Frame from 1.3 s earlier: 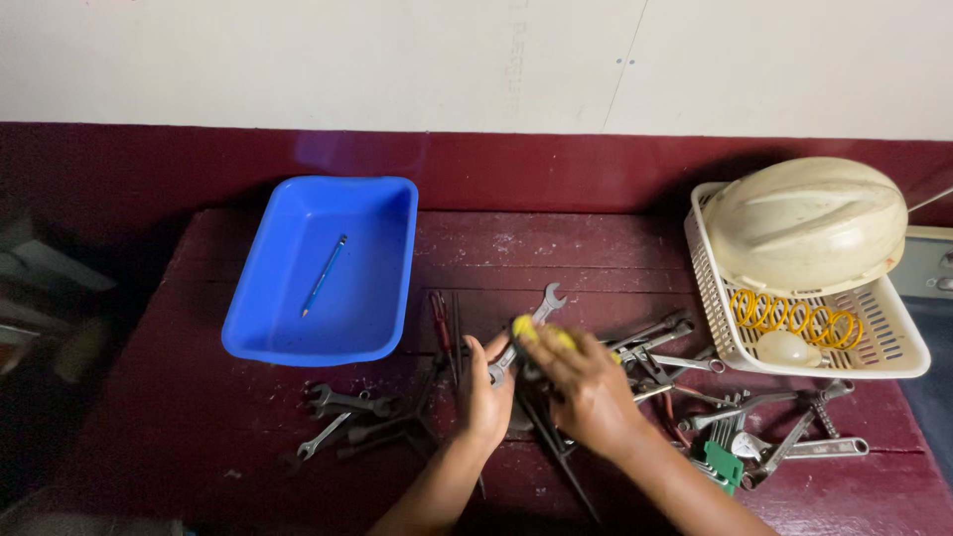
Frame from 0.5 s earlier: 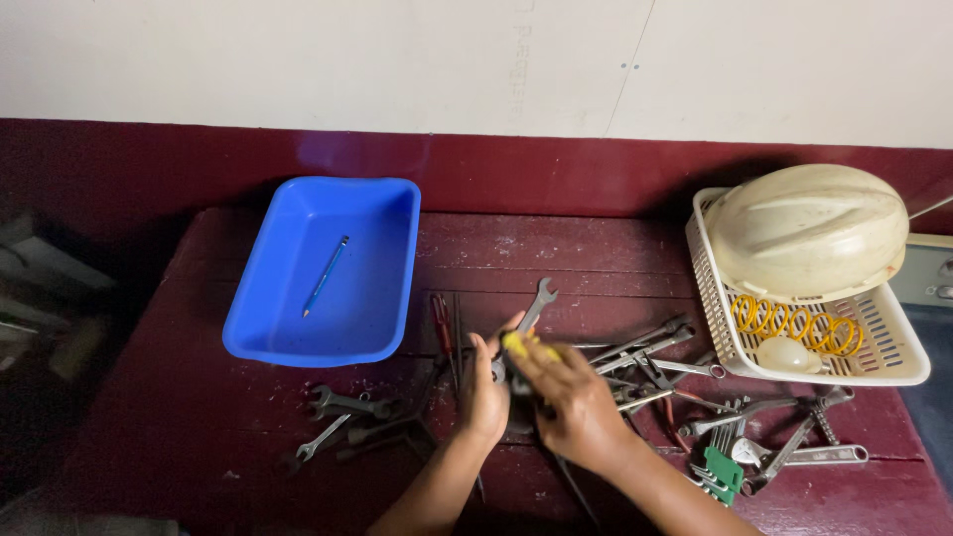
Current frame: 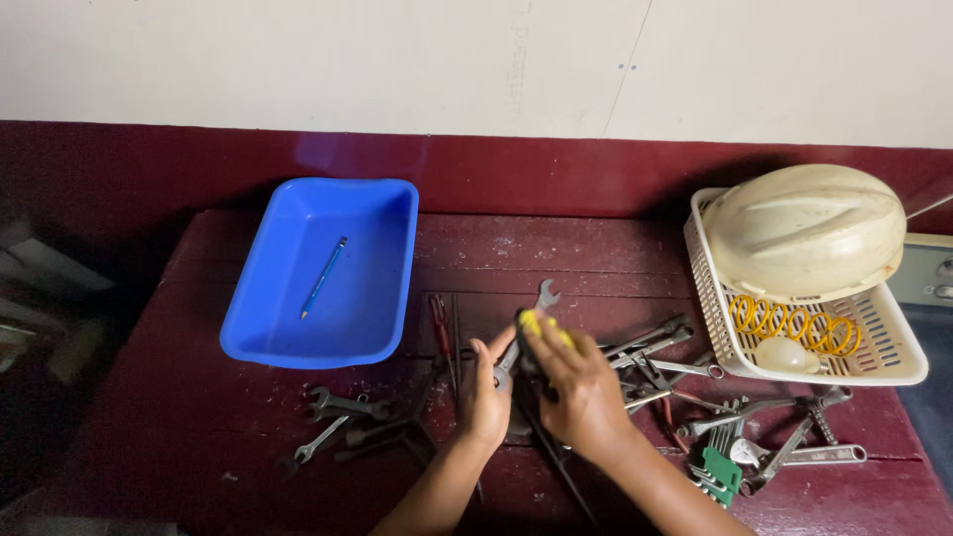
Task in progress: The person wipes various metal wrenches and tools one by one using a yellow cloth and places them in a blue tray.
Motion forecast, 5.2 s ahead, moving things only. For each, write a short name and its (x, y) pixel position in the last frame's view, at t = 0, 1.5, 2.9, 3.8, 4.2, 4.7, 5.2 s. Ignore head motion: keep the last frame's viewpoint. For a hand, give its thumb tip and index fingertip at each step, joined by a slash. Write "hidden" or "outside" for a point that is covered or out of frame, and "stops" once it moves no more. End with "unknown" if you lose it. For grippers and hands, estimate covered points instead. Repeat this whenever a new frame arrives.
open-end wrench: (523, 332) (521, 328) (517, 329) (532, 338) (538, 344) (544, 334) (529, 328)
yellow and black cloth: (539, 338) (518, 369) (508, 375) (571, 349) (567, 378) (557, 397) (541, 380)
left hand: (468, 342)/(518, 320) (465, 341)/(519, 320) (453, 336)/(516, 319) (507, 349)/(519, 337) (528, 363)/(529, 343) (524, 362)/(533, 332) (518, 357)/(525, 332)
right hand: (554, 390)/(530, 321) (541, 430)/(498, 370) (530, 436)/(489, 374) (563, 377)/(582, 312) (582, 397)/(571, 347) (568, 425)/(552, 353) (547, 417)/(536, 346)

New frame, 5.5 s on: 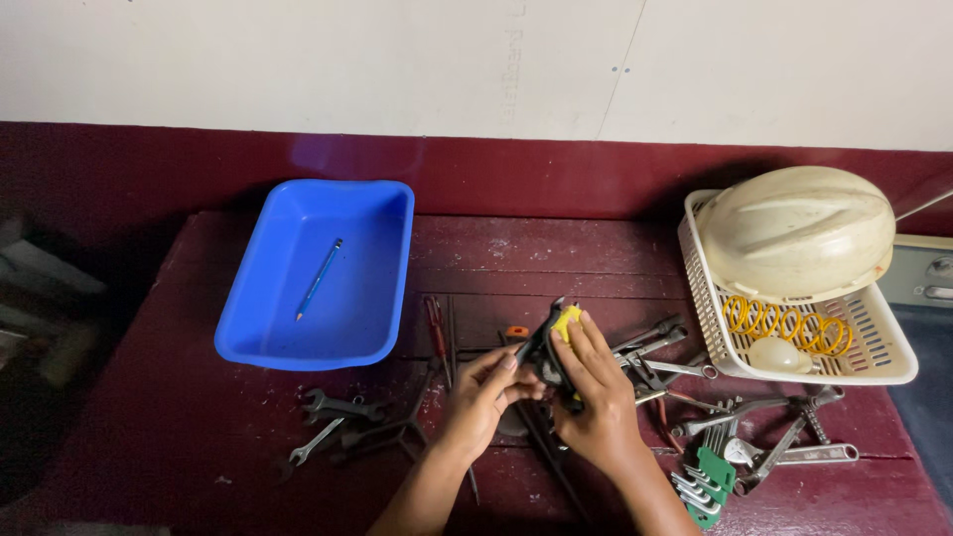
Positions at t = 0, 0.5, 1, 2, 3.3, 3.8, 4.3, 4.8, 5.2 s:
yellow and black cloth: (560, 345) (556, 332) (557, 327) (533, 344) (561, 317) (533, 343) (538, 348) (557, 321) (552, 326)
left hand: (510, 361)/(529, 344) (507, 357)/(527, 347) (514, 366)/(526, 335) (481, 331)/(521, 317) (503, 351)/(527, 330) (496, 338)/(524, 322) (449, 329)/(521, 317) (514, 355)/(525, 324) (512, 353)/(523, 324)
right hand: (564, 393)/(554, 333) (574, 392)/(545, 318) (573, 389)/(555, 313) (558, 410)/(520, 337) (580, 376)/(555, 302) (560, 402)/(522, 332) (558, 411)/(518, 343) (577, 379)/(550, 306) (577, 379)/(539, 316)

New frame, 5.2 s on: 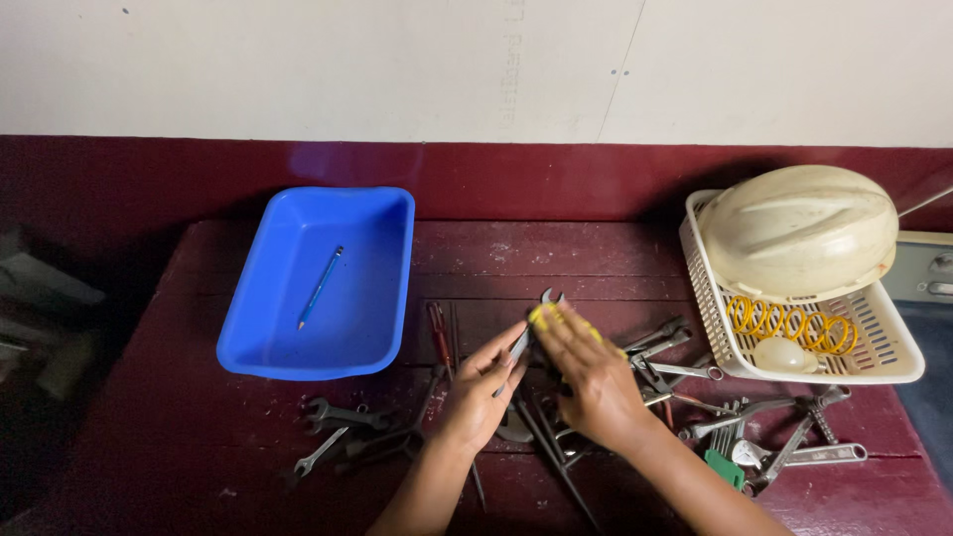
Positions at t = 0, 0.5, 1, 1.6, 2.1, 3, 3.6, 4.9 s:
open-end wrench: (523, 341) (526, 332) (524, 355) (531, 346) (518, 341) (549, 372) (574, 366) (585, 351)
yellow and black cloth: (551, 328) (515, 373) (580, 323) (553, 355) (583, 358) (581, 364) (585, 400) (611, 381)
left hand: (511, 356)/(522, 326) (474, 333)/(521, 320) (494, 349)/(514, 330) (530, 367)/(533, 342) (524, 372)/(517, 335) (544, 387)/(562, 387) (523, 367)/(570, 373) (576, 384)/(570, 337)
right hand: (577, 380)/(538, 318) (540, 434)/(496, 376) (587, 362)/(575, 302) (563, 414)/(539, 357) (590, 378)/(579, 312) (581, 404)/(580, 347) (597, 446)/(572, 391) (608, 414)/(609, 340)

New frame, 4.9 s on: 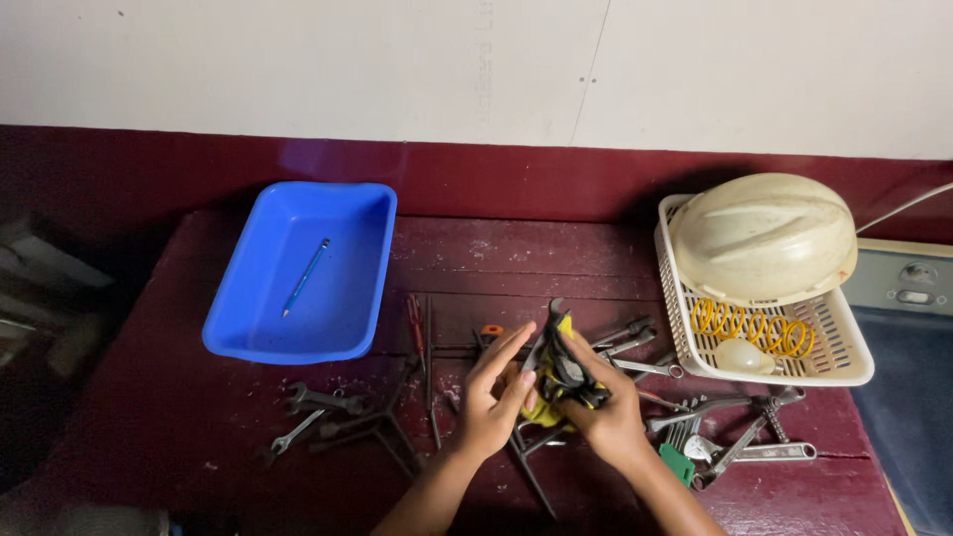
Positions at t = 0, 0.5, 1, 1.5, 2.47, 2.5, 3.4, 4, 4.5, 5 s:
open-end wrench: (539, 345) (539, 349) (548, 358) (541, 375) (528, 365) (528, 366) (536, 348) (535, 345) (532, 345) (528, 342)
yellow and black cloth: (566, 375) (556, 403) (572, 406) (576, 365) (613, 380) (596, 388) (540, 375) (540, 367) (566, 346) (547, 347)
left hand: (528, 377)/(526, 332) (526, 377)/(526, 341) (554, 394)/(544, 356) (535, 391)/(532, 353) (515, 378)/(519, 352) (516, 380)/(520, 353) (504, 366)/(508, 339) (495, 363)/(512, 332) (502, 362)/(518, 337) (494, 354)/(512, 333)
right hand: (563, 407)/(564, 337) (564, 430)/(546, 374) (568, 417)/(567, 370) (576, 406)/(575, 348) (603, 397)/(610, 354) (595, 409)/(590, 362) (560, 423)/(524, 364) (558, 423)/(524, 360) (575, 401)/(554, 336) (563, 407)/(529, 343)

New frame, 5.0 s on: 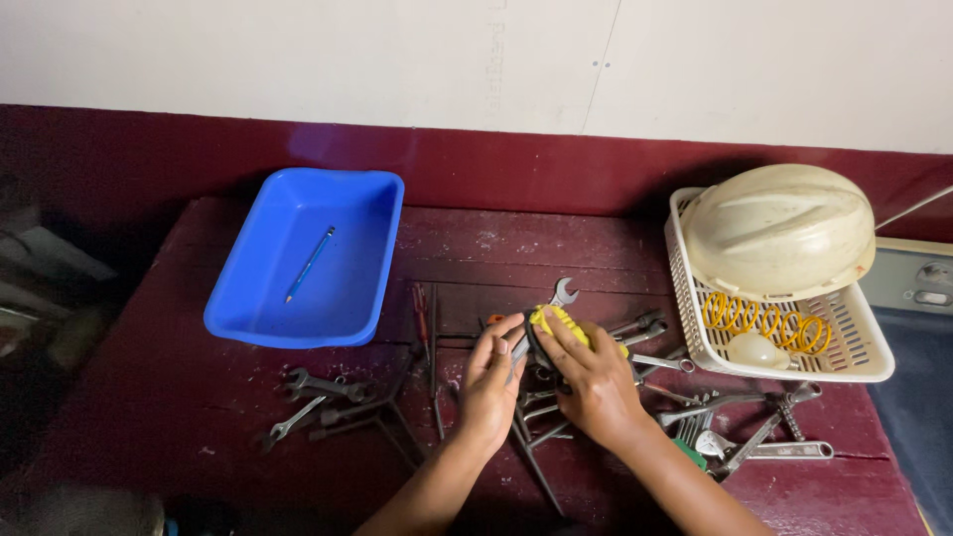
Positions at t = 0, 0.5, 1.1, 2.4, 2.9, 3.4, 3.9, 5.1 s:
open-end wrench: (536, 328) (538, 329) (535, 334) (543, 351) (534, 355) (360, 259) (363, 250) (372, 267)
yellow and black cloth: (555, 332) (555, 350) (579, 317) (588, 390) (558, 367) (580, 397) (598, 415) (761, 434)
left hand: (500, 338)/(519, 318) (499, 340)/(515, 315) (506, 348)/(522, 323) (537, 380)/(539, 337) (525, 379)/(523, 382) (361, 277)/(347, 274) (358, 257)/(350, 248) (555, 324)/(544, 326)
right hand: (570, 395)/(537, 327) (567, 402)/(525, 343) (586, 370)/(565, 301) (595, 412)/(576, 357) (577, 418)/(542, 355) (583, 426)/(576, 358) (601, 448)/(597, 379) (736, 455)/(775, 398)

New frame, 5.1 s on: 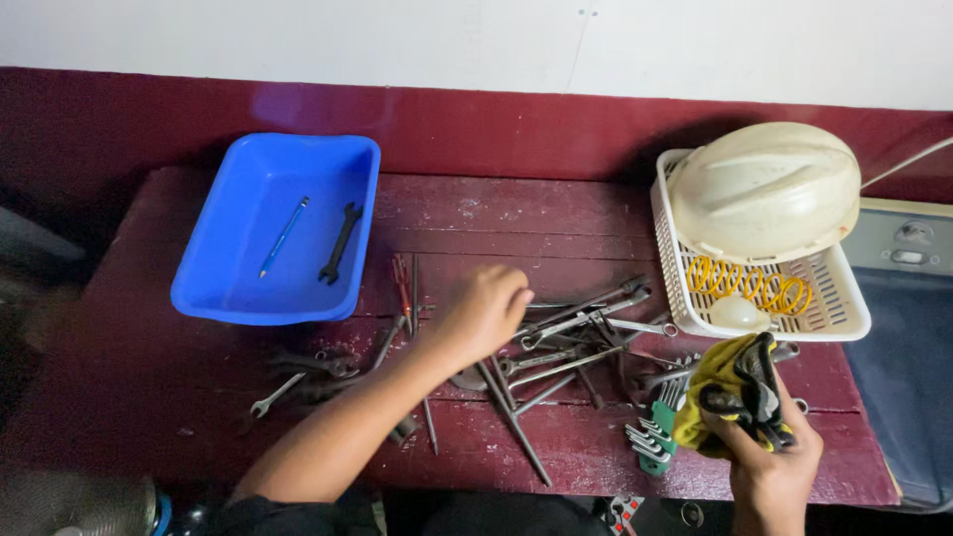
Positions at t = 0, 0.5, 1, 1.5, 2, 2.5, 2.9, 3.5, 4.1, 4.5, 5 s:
yellow and black cloth: (734, 395) (752, 420) (695, 391) (534, 327) (528, 333) (549, 300) (578, 275) (568, 283) (529, 321) (579, 268) (564, 287)
long silver ring wrench: (587, 317) (593, 310) (566, 252) (557, 266) (544, 272) (548, 287) (537, 293) (540, 304) (536, 293) (538, 305) (530, 300)
left hand: (532, 296)/(521, 299) (566, 326)/(557, 321) (539, 308)/(544, 305) (527, 331)/(530, 324) (513, 331)/(516, 322) (515, 335)/(523, 321) (513, 338)/(521, 328) (510, 335)/(525, 345) (503, 338)/(520, 361) (511, 349)/(526, 367) (505, 348)/(526, 365)
right hand: (709, 416)/(747, 358) (726, 439)/(767, 386) (679, 413)/(714, 353) (542, 376)/(516, 315) (534, 376)/(507, 316) (549, 349)/(533, 284) (582, 332)/(570, 266) (570, 343)/(551, 276) (550, 374)/(509, 324) (577, 310)/(573, 239) (575, 331)/(548, 280)

